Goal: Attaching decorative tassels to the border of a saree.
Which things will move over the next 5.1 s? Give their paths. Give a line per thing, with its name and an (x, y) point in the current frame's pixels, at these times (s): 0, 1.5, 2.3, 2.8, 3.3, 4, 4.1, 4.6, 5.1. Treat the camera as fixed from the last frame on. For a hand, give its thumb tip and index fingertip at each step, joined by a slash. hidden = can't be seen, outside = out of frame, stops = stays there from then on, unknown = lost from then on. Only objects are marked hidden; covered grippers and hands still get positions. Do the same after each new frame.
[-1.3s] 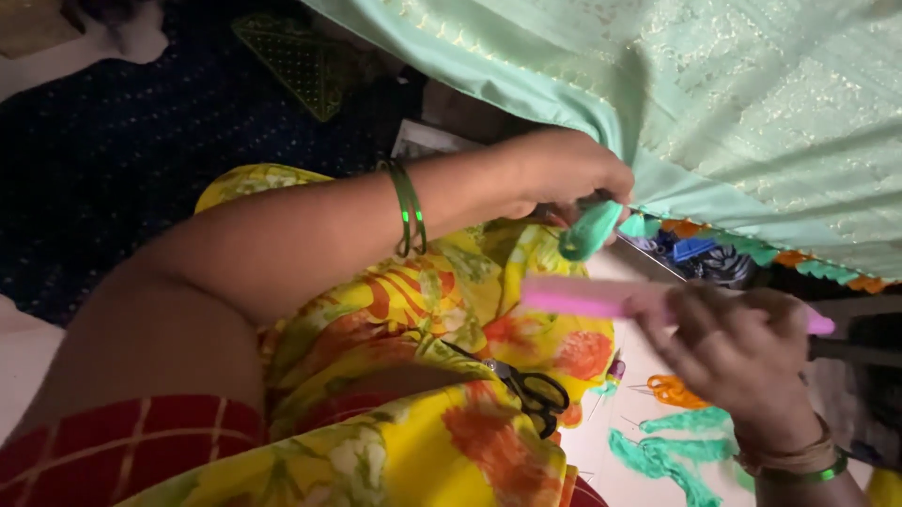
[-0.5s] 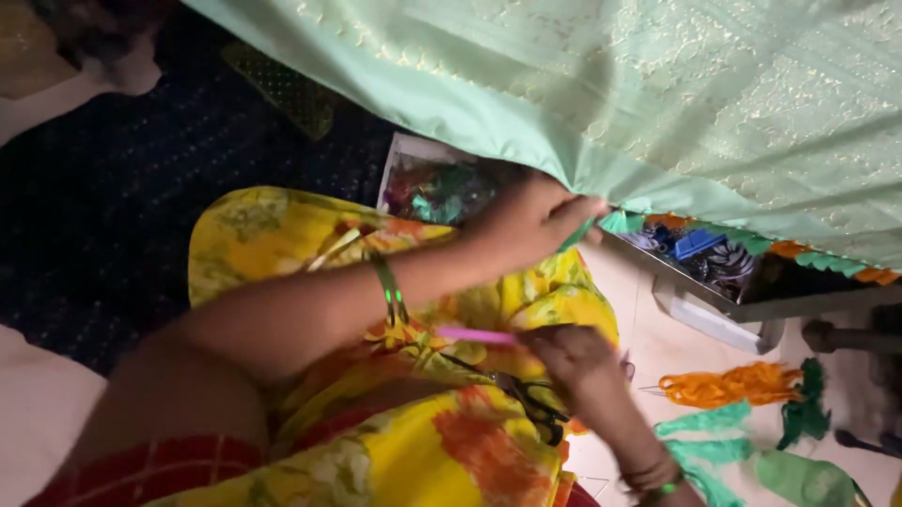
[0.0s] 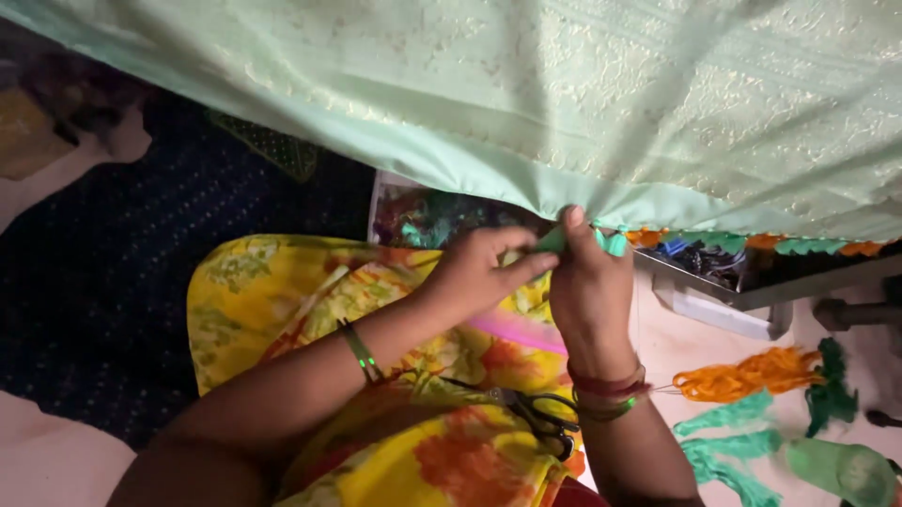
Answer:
small mint-green thread bundle with needle: (554, 241) (568, 243) hidden hidden (558, 242) (574, 245) (576, 246) (579, 233) hidden
thin gold thread: hidden outside outside outside (900, 202) (584, 260) (568, 271) (562, 260) (555, 249)
left hand: (552, 264)/(540, 258) (572, 226)/(579, 225) (567, 225)/(575, 224) (570, 222)/(575, 222) (570, 223)/(576, 222) (586, 230)/(595, 234) (577, 224)/(585, 234) (576, 208)/(587, 222) (576, 215)/(590, 227)
right hand: (576, 213)/(566, 220) (731, 253)/(745, 244) outside outside (879, 232)/(873, 226) (579, 287)/(587, 275) (568, 305)/(569, 295) outside (568, 291)/(576, 241)

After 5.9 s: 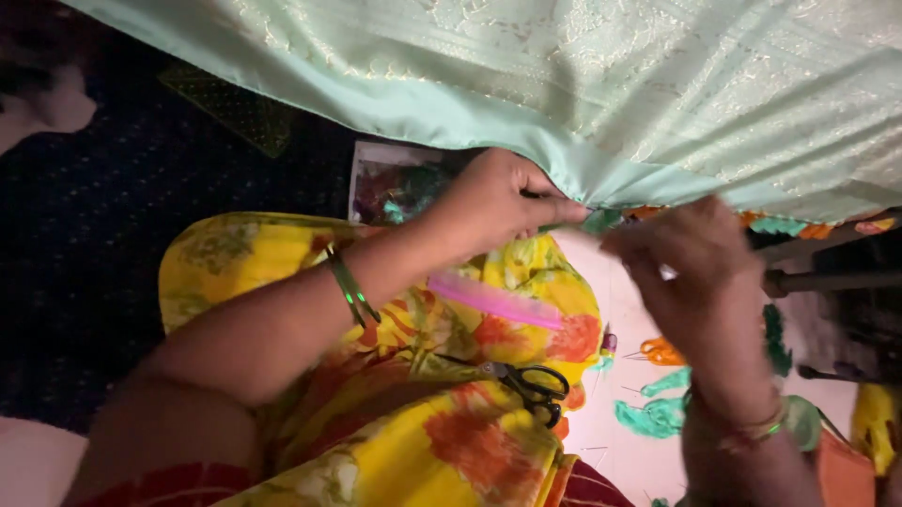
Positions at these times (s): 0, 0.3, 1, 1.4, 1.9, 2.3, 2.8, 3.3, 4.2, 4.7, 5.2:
small mint-green thread bundle with needle: hidden (526, 233) (525, 193) (518, 223) (525, 218) (531, 214) (539, 208) (535, 194) hidden hidden hidden
thin gold thread: (589, 232) (562, 191) (561, 153) (573, 196) (550, 164) (574, 190) (559, 202) (558, 196) (565, 208) (557, 197) (563, 207)
left hand: (580, 217)/(572, 216) (571, 211)/(565, 202) (557, 187)/(556, 173) (550, 196)/(554, 187) (538, 186)/(540, 176) (555, 200)/(557, 195) (555, 213)/(537, 206) (551, 196)/(532, 189) (555, 218)/(557, 211) (549, 204)/(540, 199) (549, 220)/(549, 210)
right hand: (616, 246)/(617, 239) (601, 174)/(590, 163) (561, 153)/(563, 136) (601, 193)/(598, 183) (578, 176)/(540, 155) (608, 165)/(599, 138) (579, 194)/(570, 198) (571, 193)/(568, 198) (596, 219)/(584, 203) (580, 211)/(571, 185) (588, 205)/(592, 196)

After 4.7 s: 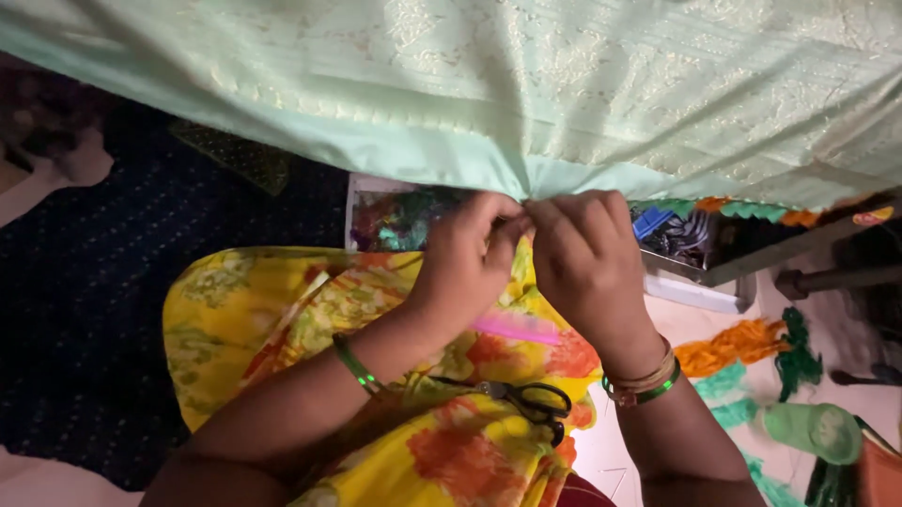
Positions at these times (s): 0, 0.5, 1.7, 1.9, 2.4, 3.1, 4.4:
left hand: (522, 219)/(513, 215) (523, 235)/(523, 225) (526, 237)/(522, 231) (517, 253)/(518, 246) (521, 249)/(512, 242) (516, 187)/(509, 189) (523, 230)/(520, 218)
right hand: (549, 224)/(534, 201) (555, 217)/(557, 209) (544, 235)/(550, 219) (568, 193)/(570, 192) (551, 224)/(557, 222) (576, 225)/(547, 206) (550, 223)/(539, 206)

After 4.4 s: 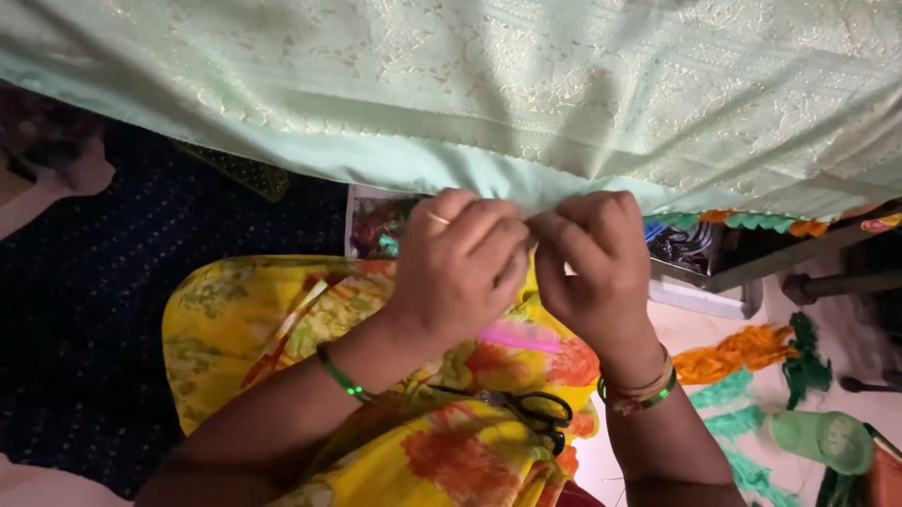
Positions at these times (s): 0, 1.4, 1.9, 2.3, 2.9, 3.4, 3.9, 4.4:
black-handled scissors: (505, 400) (505, 400) (529, 420) (584, 412) (597, 310) (665, 289) (619, 227) (619, 236)
small mint-green thread bundle with needle: hidden (521, 224) (519, 213) (517, 205) (515, 193) (520, 200) (494, 208) hidden
thin gold thread: (528, 221) (525, 248) (530, 192) (526, 193) hidden hidden hidden hidden
left hand: (522, 241)/(519, 229) (516, 261)/(515, 259) (525, 202)/(518, 201) (521, 201)/(517, 194) (497, 194)/(492, 199) (525, 183)/(536, 193) (516, 202)/(521, 206) (519, 202)/(530, 206)
right hand: (549, 234)/(537, 217) (525, 304)/(522, 295) (571, 468)/(562, 425) (595, 458)/(589, 451) (603, 374)/(620, 375) (657, 353)/(701, 335) (617, 294)/(670, 256) (618, 293)/(656, 264)

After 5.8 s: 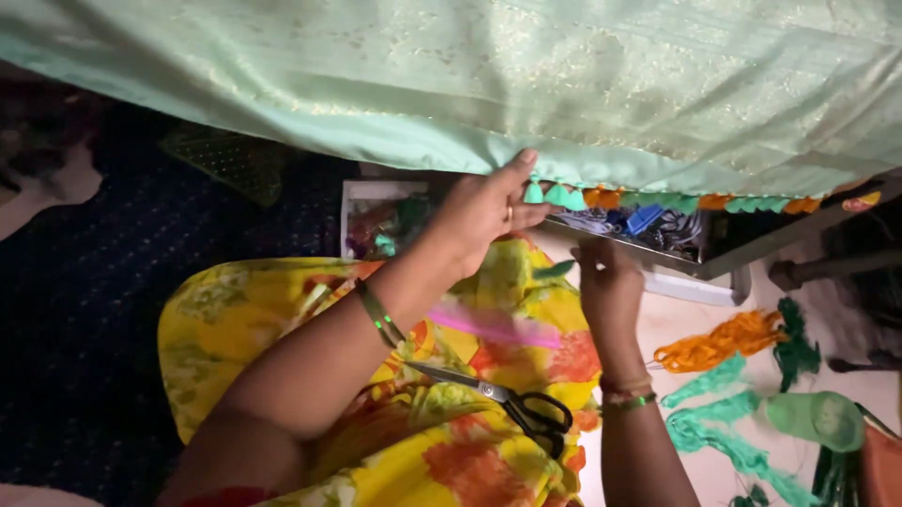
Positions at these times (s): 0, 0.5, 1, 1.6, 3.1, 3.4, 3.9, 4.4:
black-handled scissors: (500, 394) (500, 394) (500, 394) (493, 403) (689, 255) (689, 267) (688, 274) (696, 268)
small mint-green thread bundle with needle: (554, 269) (578, 285) (638, 332) (571, 355) stops
left hand: (527, 159)/(523, 202) (523, 209)/(536, 195) (541, 163)/(550, 177) (549, 184)/(551, 192) (539, 188)/(537, 195) (536, 190)/(531, 199) (534, 186)/(538, 195) (539, 182)/(548, 193)
right hand: (580, 251)/(584, 251) (593, 274)/(591, 270) (644, 307)/(648, 300) (526, 443)/(518, 409) (711, 321)/(734, 287) (720, 320)/(740, 290) (718, 328)/(729, 292) (724, 324)/(741, 294)

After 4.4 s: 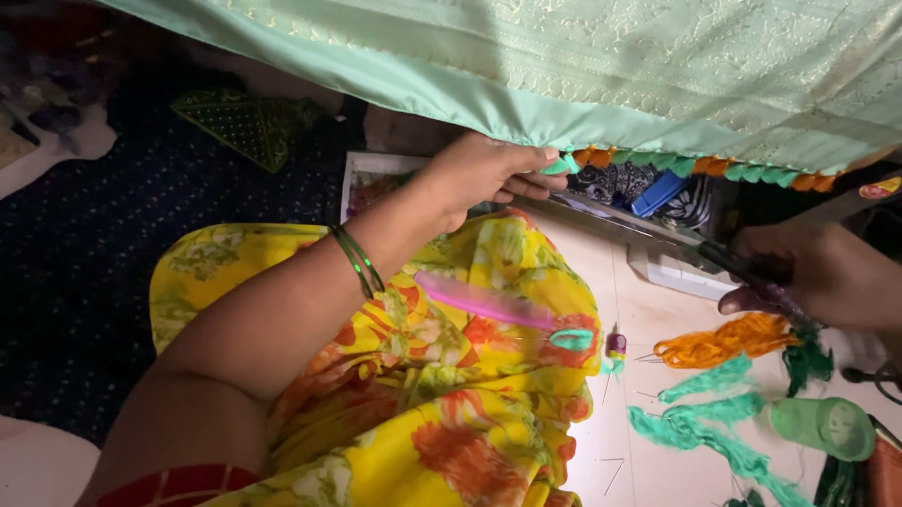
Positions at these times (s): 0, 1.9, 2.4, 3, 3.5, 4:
pink comb: (485, 303) (485, 303) (485, 303) (483, 297) (489, 298) (504, 290)
black-handled scissors: (708, 251) (504, 388) stops
right hand: (731, 310)/(751, 281) (529, 348)/(525, 327) (545, 342)/(539, 316) (541, 344)/(532, 320) (551, 331)/(543, 312) (544, 326)/(551, 314)

